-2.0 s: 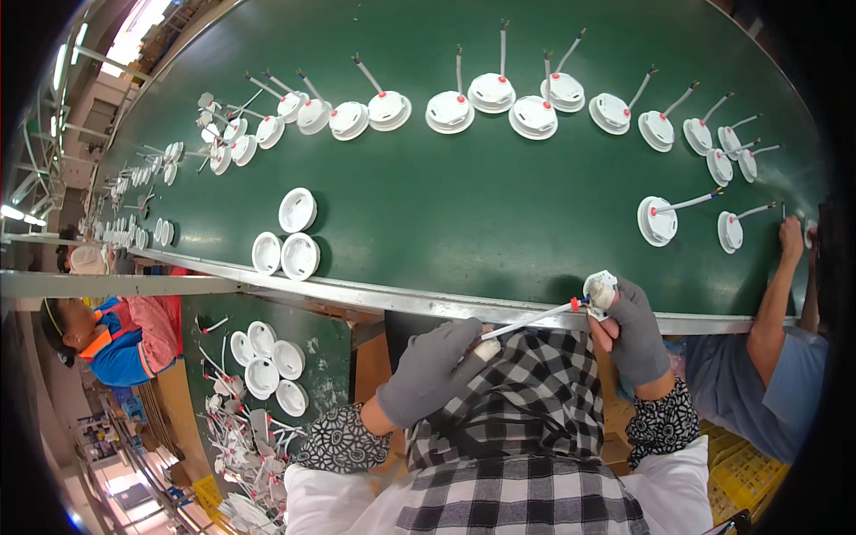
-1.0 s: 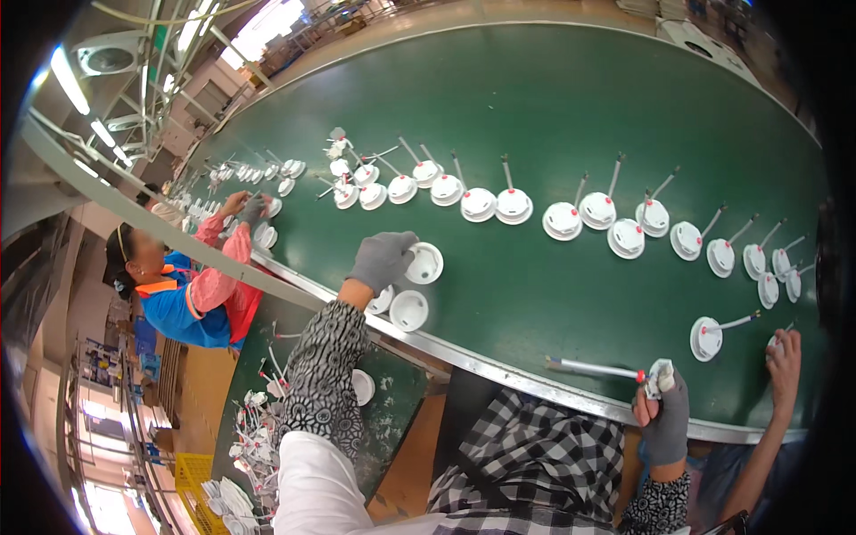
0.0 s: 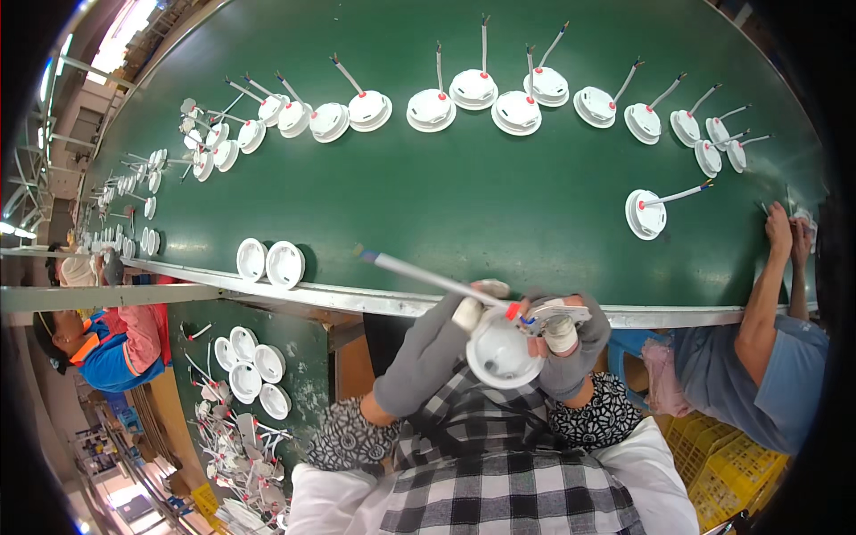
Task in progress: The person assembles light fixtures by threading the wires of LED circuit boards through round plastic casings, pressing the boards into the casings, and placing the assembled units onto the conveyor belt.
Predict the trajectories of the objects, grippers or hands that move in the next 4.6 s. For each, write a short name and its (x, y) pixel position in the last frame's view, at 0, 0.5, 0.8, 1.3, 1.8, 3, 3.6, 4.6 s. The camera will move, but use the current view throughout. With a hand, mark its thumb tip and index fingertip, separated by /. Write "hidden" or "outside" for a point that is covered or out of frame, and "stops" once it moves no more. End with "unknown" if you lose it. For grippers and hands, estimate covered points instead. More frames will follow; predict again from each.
LED circuit board with white cable: (551, 317) (558, 341) (585, 351) (528, 379) (463, 367) (453, 379) (494, 417) (464, 413)
round white plastic casing: (504, 349) (469, 340) (430, 328) (427, 335) (451, 356) (446, 372) (477, 414) (455, 406)
left hand: (485, 339)/(489, 298) (485, 379)/(442, 309) (456, 362)/(405, 302) (437, 357)/(398, 314) (462, 382)/(427, 322) (423, 387)/(425, 365) (457, 430)/(470, 406) (447, 435)/(449, 396)
right hand: (538, 323)/(532, 313) (537, 365)/(538, 338) (576, 376)/(574, 347) (517, 395)/(521, 378) (470, 387)/(466, 353) (456, 414)/(469, 325) (484, 453)/(466, 365) (478, 435)/(472, 405)

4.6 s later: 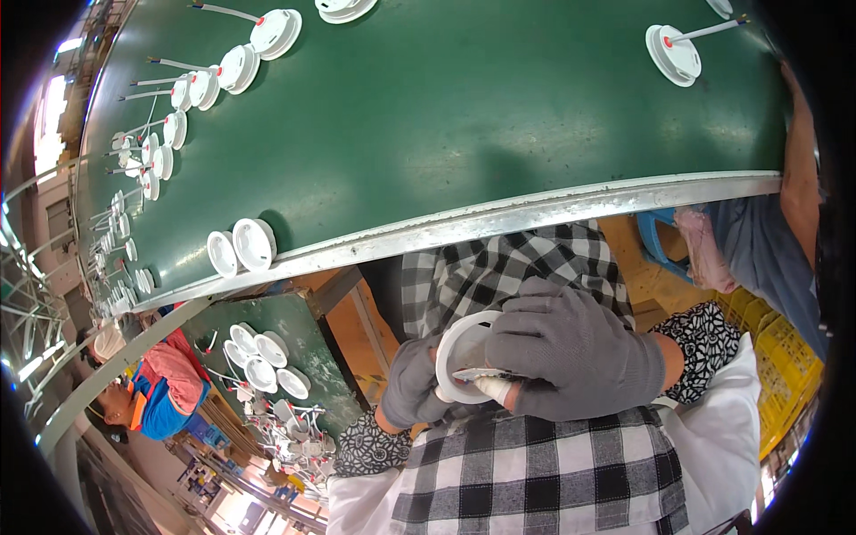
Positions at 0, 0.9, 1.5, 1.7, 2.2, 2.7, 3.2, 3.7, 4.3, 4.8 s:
LED circuit board with white cable: (476, 373) hidden hidden hidden hidden hidden (502, 364) (504, 373) (497, 355) (490, 357)
round white plastic casing: (469, 356) (530, 342) (532, 344) (536, 345) (539, 344) (527, 320) (503, 367) (506, 370) (502, 353) (493, 355)
left hand: (473, 387)/(463, 340) (507, 369)/(506, 354) (512, 378)/(513, 354) (513, 379)/(513, 361) (517, 372)/(516, 363) (501, 359)/(497, 328) (503, 416)/(491, 314) (504, 423)/(502, 319) (504, 403)/(494, 305) (505, 390)/(499, 306)
right hand: (501, 397)/(483, 362) (539, 380)/(510, 320) (533, 387)/(512, 328) (537, 384)/(515, 329) (537, 379)/(522, 329) (516, 363)/(511, 302) (541, 373)/(513, 359) (557, 392)/(526, 385) (546, 375)/(522, 371) (529, 357)/(499, 353)

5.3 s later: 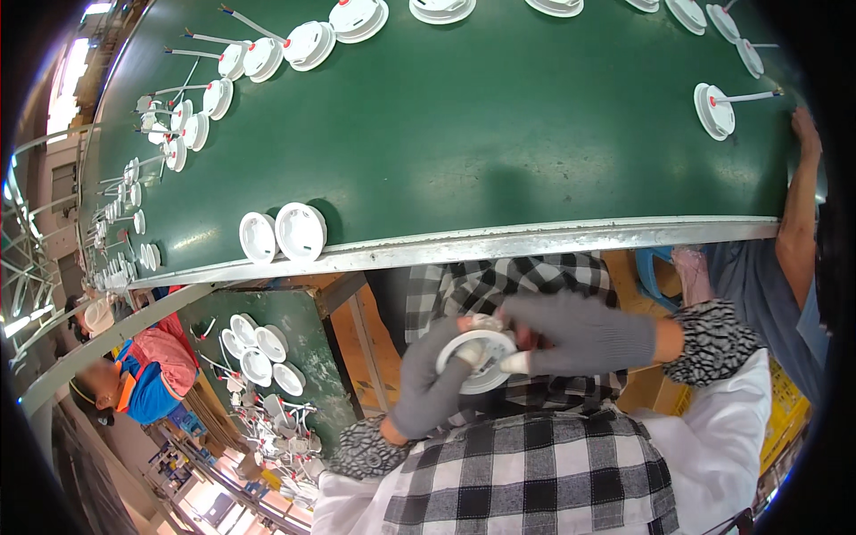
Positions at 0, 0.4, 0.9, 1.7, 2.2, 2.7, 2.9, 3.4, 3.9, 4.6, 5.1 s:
LED circuit board with white cable: (481, 360) (486, 357) (476, 333) (469, 323) (482, 334) (484, 339) (483, 343) (480, 336) (491, 336) hidden hidden
round white plastic casing: (477, 361) (492, 356) (481, 333) (471, 323) (489, 334) (493, 338) (490, 342) (487, 334) (492, 335) (624, 89) (624, 89)
LED circuit board with white cable: (198, 332) (198, 332) (198, 332) (198, 332) (198, 332) (198, 332) (198, 332) (198, 332) (198, 332) (198, 332) (217, 331)
left hand: (476, 354)/(483, 320) (511, 404)/(497, 311) (505, 383)/(481, 295) (501, 377)/(465, 278) (520, 382)/(472, 291) (523, 380)/(480, 296) (518, 386)/(486, 297) (513, 385)/(478, 297) (516, 375)/(484, 286) (207, 355)/(195, 350) (221, 319)/(214, 313)
right hand: (508, 376)/(496, 315) (496, 357)/(484, 340) (488, 341)/(471, 322) (506, 312)/(485, 312) (492, 328)/(489, 311) (494, 327)/(485, 305) (490, 332)/(482, 308) (485, 339)/(466, 300) (496, 331)/(480, 304) (687, 145)/(691, 107) (610, 187)/(601, 155)

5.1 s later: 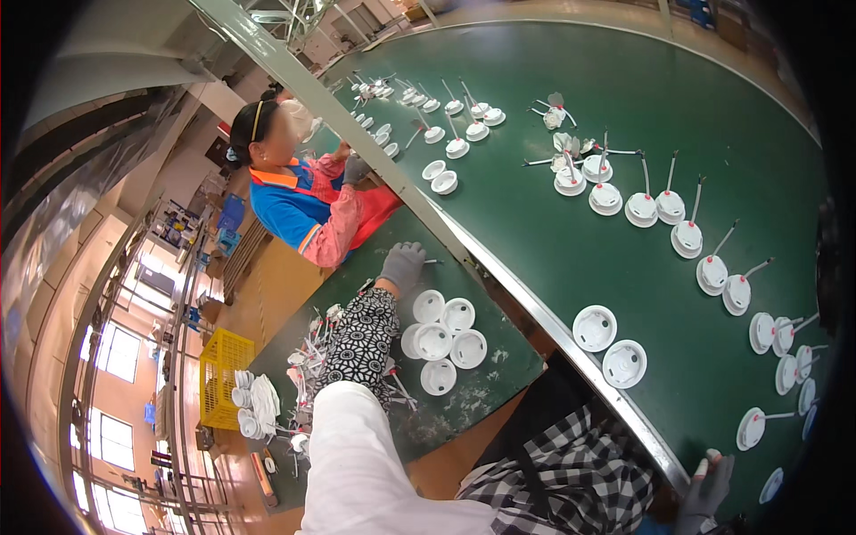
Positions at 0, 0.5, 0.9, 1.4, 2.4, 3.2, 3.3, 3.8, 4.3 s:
LED circuit board with white cable: (466, 298) (581, 375) (664, 469) (650, 476) (725, 473) (706, 458) (702, 457) (675, 503) (671, 481)
round white plastic casing: (594, 328) (594, 328) (594, 328) (594, 328) (618, 324) (667, 470) (662, 470) (616, 422) (610, 423)
left hand: (419, 268)/(420, 259) (528, 339)/(533, 335) (600, 391)/(610, 394) (620, 478)/(615, 483) (626, 359)/(646, 345) (633, 500)/(665, 445) (626, 503)/(662, 445) (608, 453)/(620, 394) (603, 434)/(620, 404)
right hand: (702, 469)/(714, 451) (624, 451)/(638, 403) (669, 463)/(646, 458) (652, 474)/(634, 479) (730, 471)/(712, 473) (708, 453)/(695, 451) (704, 453)/(689, 454) (667, 510)/(665, 498) (658, 485)/(655, 478)

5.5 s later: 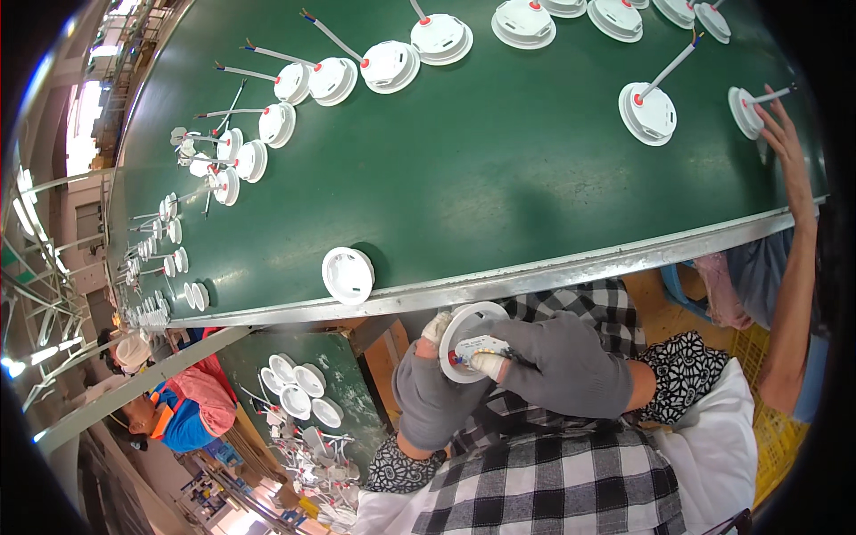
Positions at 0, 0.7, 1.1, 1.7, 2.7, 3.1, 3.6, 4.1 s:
LED circuit board with white cable: (480, 350) (485, 375) (494, 381) hidden hidden (514, 399) (512, 410) (505, 399)
round white plastic casing: (473, 341) (479, 373) (486, 379) (540, 386) (540, 375) (514, 399) (512, 409) (506, 398)
left hand: (496, 361)/(459, 317) (456, 384)/(457, 356) (458, 392)/(461, 368) (525, 408)/(523, 389) (535, 411)/(521, 357) (525, 447)/(516, 359) (521, 459)/(517, 370) (525, 438)/(510, 356)
right hand: (491, 366)/(481, 334) (492, 401)/(486, 322) (501, 422)/(489, 335) (542, 422)/(526, 351) (528, 409)/(529, 348) (553, 410)/(531, 408) (550, 418)/(534, 416) (545, 412)/(534, 408)

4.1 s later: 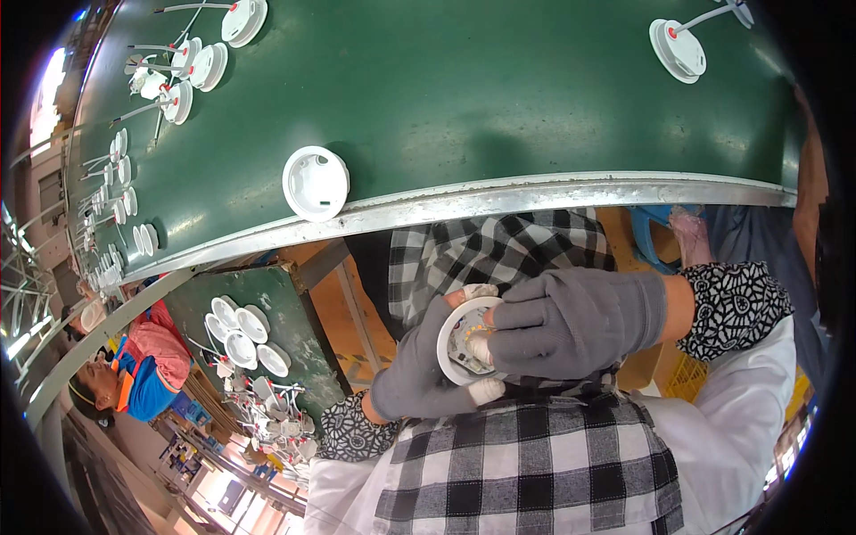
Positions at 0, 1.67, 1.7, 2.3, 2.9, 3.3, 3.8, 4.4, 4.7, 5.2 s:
LED circuit board with white cable: (473, 342) (463, 317) (463, 312) (461, 303) (440, 296) (440, 297) (444, 294) hidden hidden hidden
round white plastic casing: (473, 341) (468, 317) (466, 312) (464, 304) (441, 300) (441, 301) (446, 298) (581, 36) (592, 44) (592, 44)
LED circuit board with white cable: hidden hidden hidden hidden hidden hidden hidden hidden (201, 394) (237, 363)
left hand: (497, 392)/(478, 290) (506, 367)/(473, 280) (505, 364)/(470, 275) (491, 365)/(465, 261) (480, 350)/(423, 256) (484, 348)/(436, 259) (486, 346)/(439, 256) (439, 305)/(379, 254) (227, 362)/(210, 357) (221, 343)/(220, 344)
right hand: (522, 361)/(509, 354) (464, 315)/(448, 296) (464, 314)/(450, 297) (470, 293)/(453, 274) (475, 318)/(450, 279) (477, 299)/(458, 297) (488, 286)/(457, 281) (633, 67)/(600, 32) (672, 62)/(659, 31) (593, 118)/(568, 88)

